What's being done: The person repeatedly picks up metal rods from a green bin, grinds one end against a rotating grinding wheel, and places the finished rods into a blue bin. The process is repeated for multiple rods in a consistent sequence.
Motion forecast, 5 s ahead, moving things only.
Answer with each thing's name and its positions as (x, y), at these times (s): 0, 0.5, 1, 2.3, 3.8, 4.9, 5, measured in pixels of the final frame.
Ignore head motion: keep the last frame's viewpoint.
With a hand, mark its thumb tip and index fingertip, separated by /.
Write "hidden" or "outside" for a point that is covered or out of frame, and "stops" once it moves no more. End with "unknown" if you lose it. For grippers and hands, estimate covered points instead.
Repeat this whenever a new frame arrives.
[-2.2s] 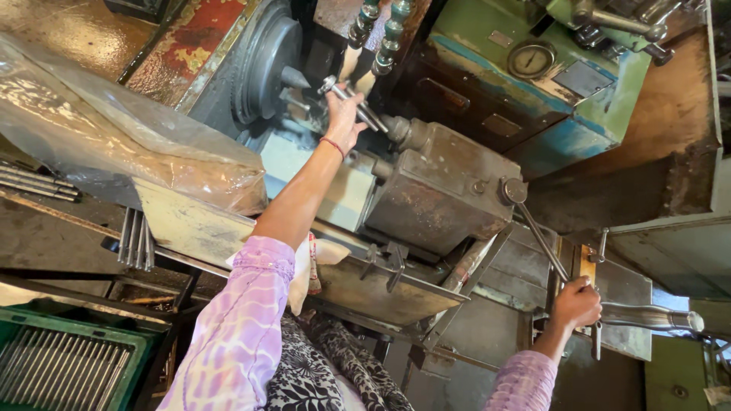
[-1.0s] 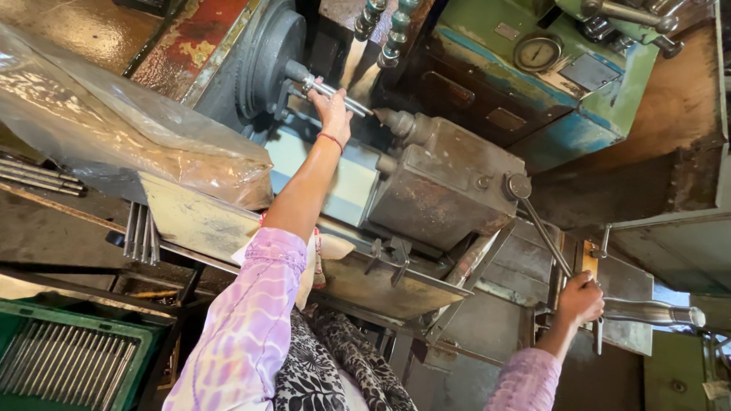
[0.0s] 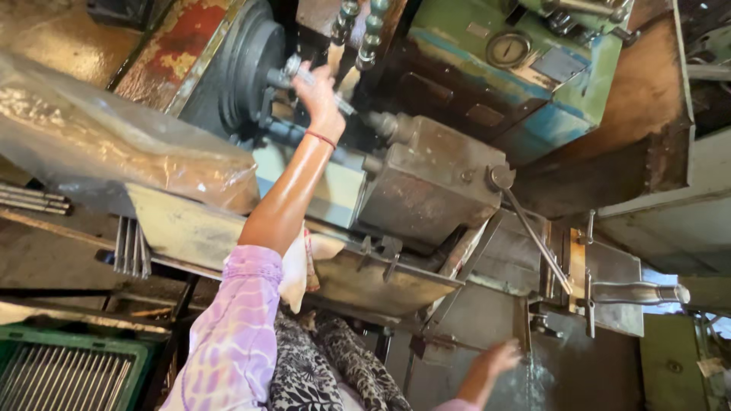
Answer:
steel rod: (326, 91) (250, 212) (44, 358) outside hidden hidden hidden
steel rod: (320, 98) (306, 106) hidden hidden hidden hidden hidden
ring-shaped metal drive clamp: (294, 66) (261, 196) (45, 353) outside (206, 384) outside outside
ring-shaped metal drive clamp: (291, 86) (273, 96) hidden hidden hidden hidden hidden
left hand: (324, 64)/(306, 61) (276, 215)/(276, 209) (72, 333)/(66, 350) outside outside outside outside
right hand: (523, 332)/(521, 334) (448, 359)/(438, 360) (175, 333)/(170, 341) outside (214, 394)/(220, 382) (188, 400)/outside outside

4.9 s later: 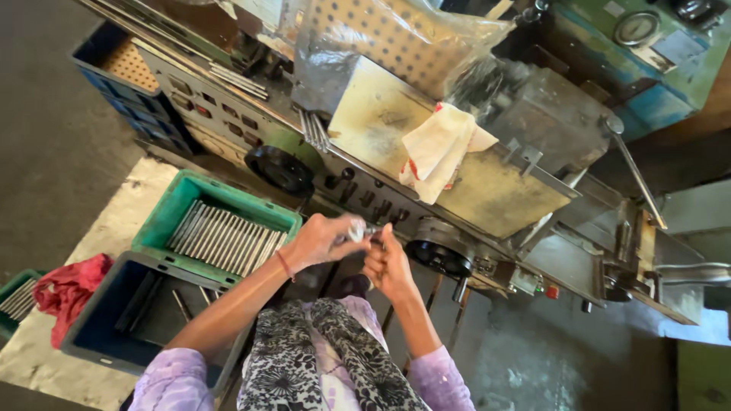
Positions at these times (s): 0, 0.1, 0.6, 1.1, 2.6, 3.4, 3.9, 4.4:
steel rod: (343, 237) (345, 220) (363, 226) (381, 218) (232, 292) (241, 260) (304, 184) (484, 98)
ring-shaped metal drive clamp: (360, 231) (355, 216) (369, 223) (388, 217) (221, 266) (243, 255) (307, 179) (498, 89)
left hand: (367, 251)/(362, 229) (369, 225)/(363, 218) (391, 228)/(381, 227) (405, 229)/(399, 230) (244, 247)/(232, 254) (259, 245)/(240, 248) (322, 178)/(310, 178) (505, 98)/(501, 101)
right hand: (391, 228)/(376, 245) (399, 224)/(379, 238) (399, 245)/(399, 240) (400, 265)/(394, 271) (396, 336)/(391, 356) (399, 297)/(397, 314) (523, 269)/(513, 279) (672, 203)/(665, 217)

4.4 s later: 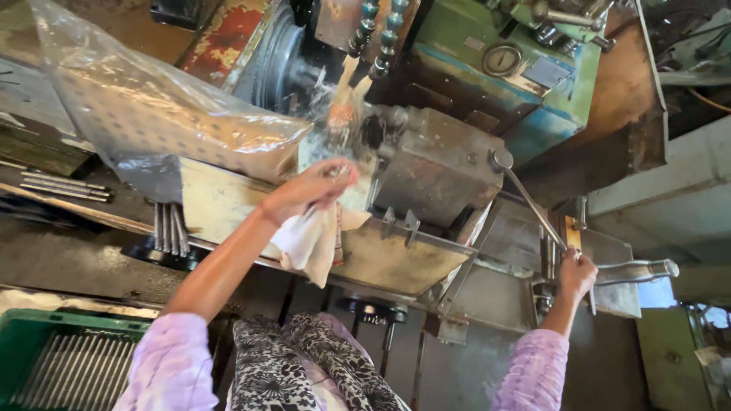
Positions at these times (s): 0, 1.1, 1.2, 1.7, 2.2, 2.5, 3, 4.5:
steel rod: hidden hidden hidden (335, 102) (344, 103) (341, 117) (365, 104) (346, 133)
steel rod: (326, 185) (358, 146) (357, 147) (354, 145) (355, 137) (353, 138) (359, 104) (347, 100)
ring-shaped metal drive clamp: (339, 171) hidden hidden hidden hidden hidden (334, 85) (326, 93)
ring-shaped metal drive clamp: hidden hidden hidden hidden (320, 95) (318, 103) (345, 86) (347, 116)
left hand: (349, 181)/(348, 184) (351, 102)/(333, 104) (350, 105)/(345, 107) (347, 106)/(345, 106) (344, 107)/(338, 101) (347, 107)/(338, 104) (367, 96)/(351, 86) (371, 133)/(360, 136)
right hand: (572, 238)/(570, 250) (569, 220)/(559, 242) (568, 221)/(557, 242) (570, 221)/(559, 240) (569, 225)/(563, 243) (569, 222)/(566, 239) (572, 219)/(570, 237) (453, 336)/(461, 333)

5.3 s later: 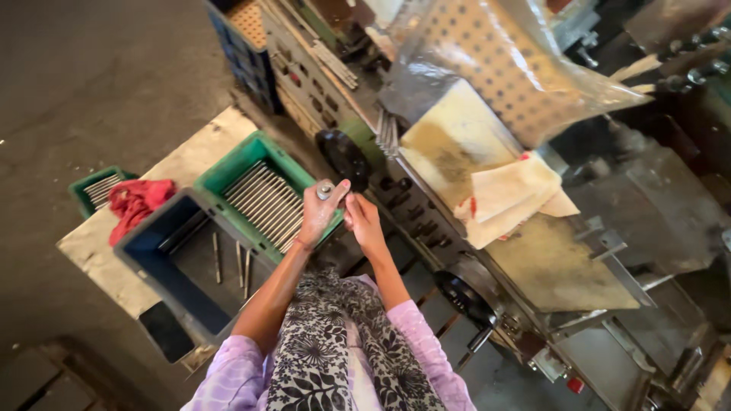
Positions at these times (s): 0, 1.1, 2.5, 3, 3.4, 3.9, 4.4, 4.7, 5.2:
steel rod: (324, 192) (284, 187) hidden hidden hidden hidden hidden hidden hidden
steel rod: hidden hidden (229, 231) (336, 215) (364, 223) (356, 251) (345, 250) (386, 241) (396, 244)
ring-shaped metal drive clamp: (327, 190) (284, 184) (410, 263) (365, 213) (386, 221) (376, 256) (390, 231) (395, 239) (405, 242)
left hand: (346, 181)/(335, 200) (299, 173)/(297, 187) (245, 243)/(240, 250) (348, 217)/(351, 204) (380, 234)/(385, 211) (371, 272)/(380, 251) (405, 242)/(395, 243) (414, 257)/(404, 249) (420, 260)/(412, 253)
right hand: (354, 197)/(344, 208) (308, 181)/(301, 181) (419, 276)/(424, 272) (383, 232)/(382, 224) (403, 244)/(406, 235) (402, 247)/(398, 269) (396, 259)/(415, 252) (405, 268)/(427, 265) (408, 278)/(425, 277)

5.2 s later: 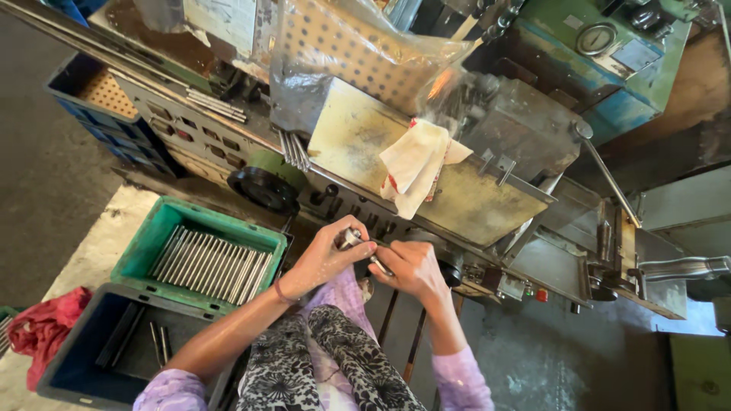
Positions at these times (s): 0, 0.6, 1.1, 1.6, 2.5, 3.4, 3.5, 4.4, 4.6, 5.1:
steel rod: (346, 241) (340, 276) (323, 276) (221, 299) (237, 279) (470, 108) (470, 103) (449, 106) (448, 103) (449, 91)
ring-shaped metal drive clamp: (353, 236) (367, 234) (352, 242) (213, 271) (239, 270) (481, 80) (463, 77) hidden hidden hidden
long steel tailstock lever: (611, 180) (611, 180) (611, 180) (611, 180) (611, 180) (615, 169) (618, 169) (611, 165) stops
left hand: (371, 245)/(363, 243) (385, 238)/(376, 244) (360, 244)/(352, 249) (229, 259)/(214, 265) (254, 264)/(242, 266) (485, 86)/(477, 91) (474, 74)/(466, 78) (447, 71)/(441, 74) (446, 70)/(440, 71) (443, 70)/(435, 66)
right hand: (369, 265)/(383, 258) (391, 278)/(397, 280) (364, 276)/(391, 276) (387, 323)/(382, 339) (398, 304)/(396, 323) (654, 198)/(655, 209) (651, 197)/(653, 209) (641, 191)/(635, 209) stops

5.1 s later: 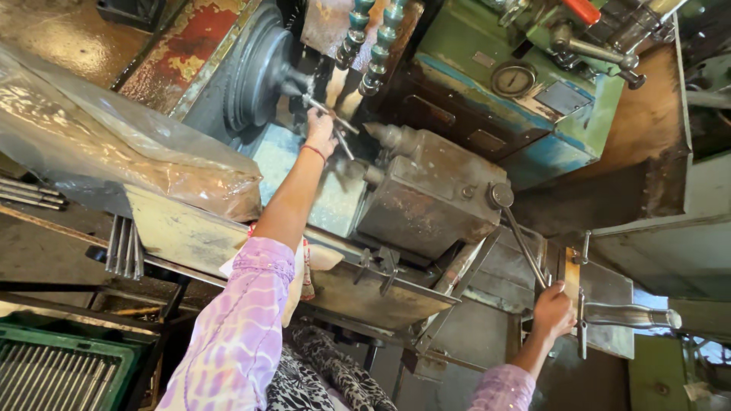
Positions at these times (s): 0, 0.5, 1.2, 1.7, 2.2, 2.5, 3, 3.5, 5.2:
steel rod: (332, 115) (363, 118) (333, 127) (328, 123) (331, 113) (308, 178) (80, 355) outside hidden
steel rod: (342, 140) (355, 116) (327, 125) (329, 118) (322, 125) (314, 133) hidden hidden hidden
ring-shaped metal drive clamp: (308, 97) (340, 92) (310, 111) (300, 110) (301, 90) (310, 157) (84, 349) outside (182, 400)
ring-shaped metal drive clamp: hidden (329, 92) (299, 110) (305, 104) (296, 112) (286, 120) hidden hidden hidden
long steel tailstock lever: (525, 245) (525, 250) (525, 250) (522, 250) (526, 275) (526, 275) (526, 275) (526, 275) hidden
left hand: (334, 113)/(326, 106) (363, 106)/(347, 95) (334, 118)/(315, 108) (329, 114)/(308, 103) (332, 88)/(320, 82) (333, 175)/(328, 175) (111, 343)/(82, 346) outside outside
right hand: (563, 277)/(555, 295) (569, 278)/(565, 291) (569, 279)/(563, 292) (556, 283)/(545, 297) (534, 365)/(526, 361) (430, 386)/(422, 384) (309, 351)/(309, 342) (13, 396)/(18, 408) outside/(204, 405)

